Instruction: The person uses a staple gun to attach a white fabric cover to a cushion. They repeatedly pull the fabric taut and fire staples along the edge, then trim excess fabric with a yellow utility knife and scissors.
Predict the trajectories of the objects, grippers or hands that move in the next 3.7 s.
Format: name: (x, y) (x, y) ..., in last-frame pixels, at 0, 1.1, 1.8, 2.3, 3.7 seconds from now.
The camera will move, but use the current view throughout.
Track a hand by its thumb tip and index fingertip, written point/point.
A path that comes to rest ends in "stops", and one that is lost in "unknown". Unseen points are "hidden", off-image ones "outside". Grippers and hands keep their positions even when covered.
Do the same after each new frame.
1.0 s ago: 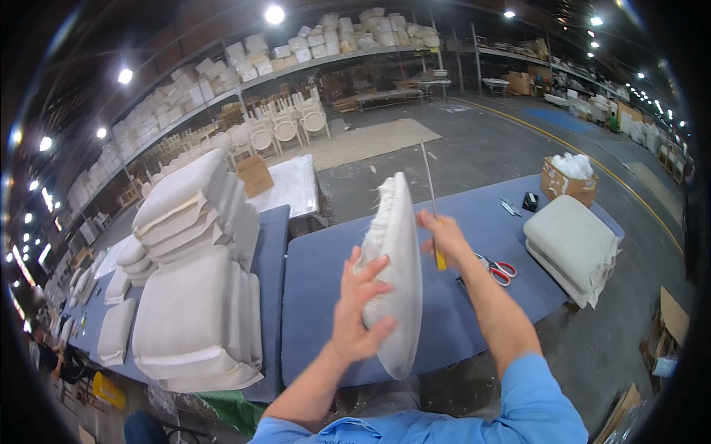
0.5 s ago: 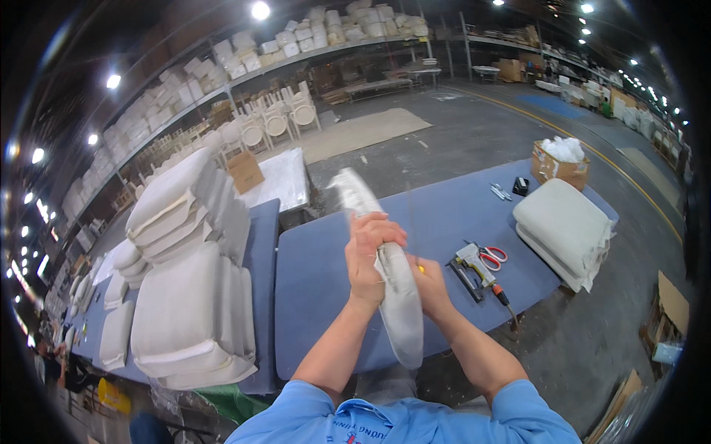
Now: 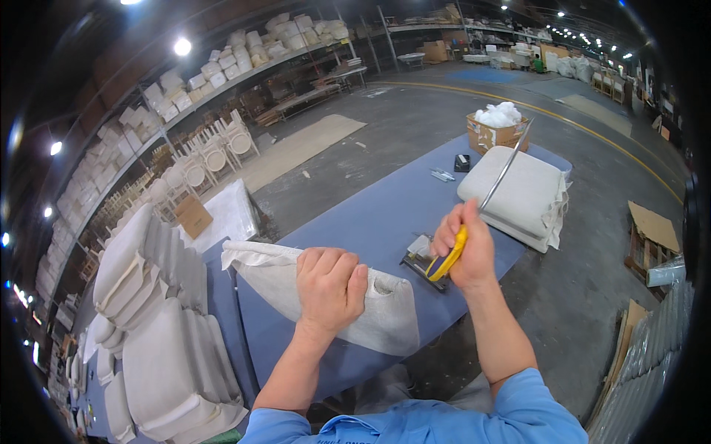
white fabric-covered cushion: (322, 294) (327, 289) (341, 268) (334, 280) (314, 299)
long screwdriver with yellow handle: (475, 216) (479, 174) (477, 234) stops
red-handled scissors: hidden hidden (440, 243) (464, 228) (453, 288)
left hand: (361, 265)/(357, 264) (367, 256)/(363, 258) (387, 272)/(390, 264) (406, 293)/(393, 267) (404, 320)/(383, 290)
right hand: (466, 198)/(452, 225) (432, 179)/(439, 208) (444, 248)/(443, 238) (466, 244)/(469, 236) (470, 305)/(466, 278)

